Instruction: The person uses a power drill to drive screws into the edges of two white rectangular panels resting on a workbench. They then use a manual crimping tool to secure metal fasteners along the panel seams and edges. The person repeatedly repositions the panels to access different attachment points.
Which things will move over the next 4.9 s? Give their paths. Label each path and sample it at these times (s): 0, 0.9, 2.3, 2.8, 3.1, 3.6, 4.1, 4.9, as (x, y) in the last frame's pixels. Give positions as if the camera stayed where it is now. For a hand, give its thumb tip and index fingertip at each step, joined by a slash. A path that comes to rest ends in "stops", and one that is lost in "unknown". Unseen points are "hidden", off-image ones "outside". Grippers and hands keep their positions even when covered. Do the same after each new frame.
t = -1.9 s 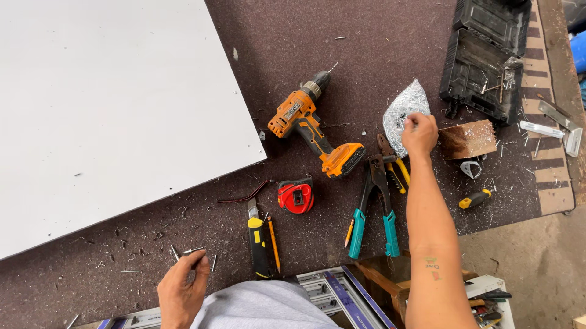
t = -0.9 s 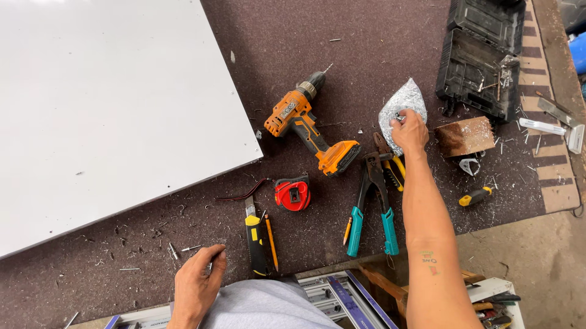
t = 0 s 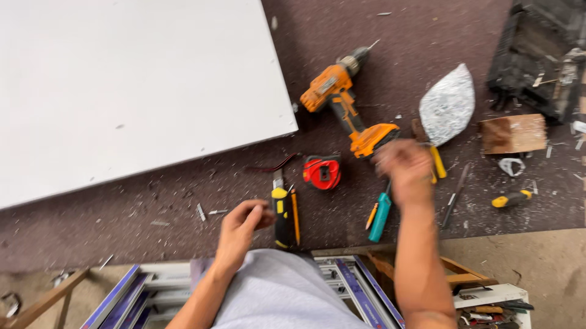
hand rivet gun with teal handles: (385, 199) (425, 198) (235, 225) (224, 234) (279, 198) (279, 187) (287, 187) (288, 180)
small bunch of silver rivets: (439, 125) (209, 207) (144, 217) (172, 194) (253, 227) hidden hidden hidden
left hand: (258, 209)/(267, 205) (206, 204)/(213, 199) (134, 207)/(145, 219) (164, 192)/(184, 198) (254, 227)/(264, 221) (270, 193)/(288, 194) (255, 146)/(280, 154) (253, 145)/(277, 156)
right hand: (389, 153)/(385, 155) (424, 198)/(425, 174) (237, 244)/(245, 215) (219, 255)/(222, 225) (274, 172)/(272, 189) (265, 156)/(275, 182) (276, 169)/(285, 166) (300, 232)/(309, 200)

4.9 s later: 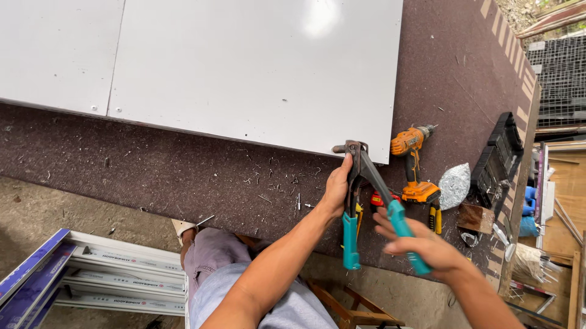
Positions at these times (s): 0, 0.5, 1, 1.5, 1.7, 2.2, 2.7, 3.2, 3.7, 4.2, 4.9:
hand rivet gun with teal handles: (368, 196) (367, 199) (360, 206) (360, 204) (356, 202) (368, 197) (361, 219) (354, 231) (324, 239) (323, 236) (317, 223)
small bunch of silver rivets: hidden hidden hidden hidden hidden hidden hidden hidden (271, 206) (279, 201) (290, 194)
left hand: (348, 154)/(364, 173) (350, 157)/(367, 175) (353, 157)/(368, 173) (351, 159)/(365, 173) (353, 158)/(366, 175) (343, 158)/(364, 173) (344, 196)/(348, 193) (261, 189)/(288, 175) (261, 220)/(268, 170) (300, 219)/(283, 174) (288, 182)/(287, 188)
right hand: (383, 245)/(372, 219) (381, 255)/(367, 222) (346, 249)/(347, 232) (346, 239)/(345, 233) (338, 238)/(338, 231) (394, 233)/(393, 208) (380, 274)/(370, 241) (354, 251)/(352, 242) (325, 260)/(323, 240) (326, 255)/(325, 228) (313, 246)/(322, 206)

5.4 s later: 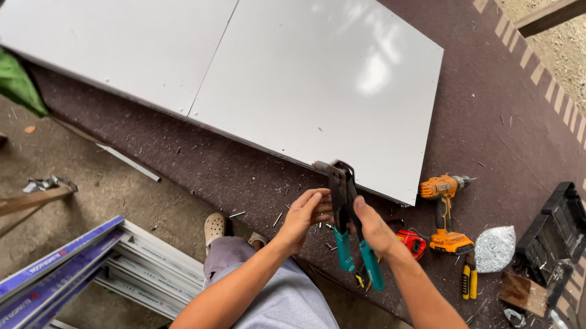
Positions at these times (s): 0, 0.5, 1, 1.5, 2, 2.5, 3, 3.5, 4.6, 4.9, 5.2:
hand rivet gun with teal handles: (349, 218) (339, 198) (351, 205) (344, 206) (323, 209) (328, 211) (334, 202) (335, 213) (439, 272) stops
left hand: (315, 190)/(328, 187) (300, 166)/(325, 169) (292, 163)/(328, 170) (295, 161)/(322, 173) (297, 166)/(322, 178) (304, 165)/(329, 177) (301, 165)/(326, 176) (312, 172)/(332, 187) (233, 129)/(215, 101) (244, 121)/(229, 95) (239, 123)/(231, 99)
right hand: (361, 201)/(333, 209) (325, 168)/(323, 199) (324, 176)/(322, 192) (315, 254)/(323, 240) (309, 255)/(317, 246) (322, 249)/(326, 249) (333, 244)/(334, 238) (321, 262)/(322, 249) (444, 252)/(451, 258) unknown

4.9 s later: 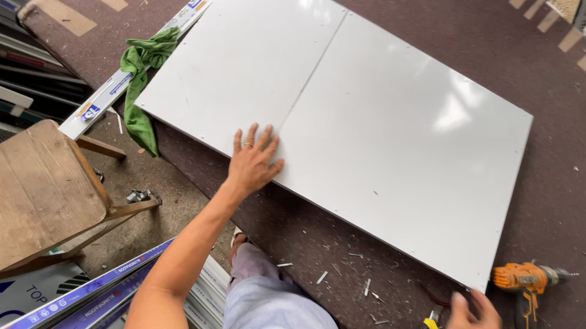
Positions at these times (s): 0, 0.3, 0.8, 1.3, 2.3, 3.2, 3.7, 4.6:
large white two-sheet panel: (341, 114) (341, 114) (341, 114) (341, 114) (339, 115) (346, 114) (352, 105) (352, 87)
left hand: (283, 161)/(276, 135) (278, 162)/(276, 139) (274, 148)/(274, 130) (261, 151)/(264, 135) (264, 165)/(273, 137) (179, 73)/(155, 55) (184, 42)/(178, 38) (177, 60)/(154, 55)

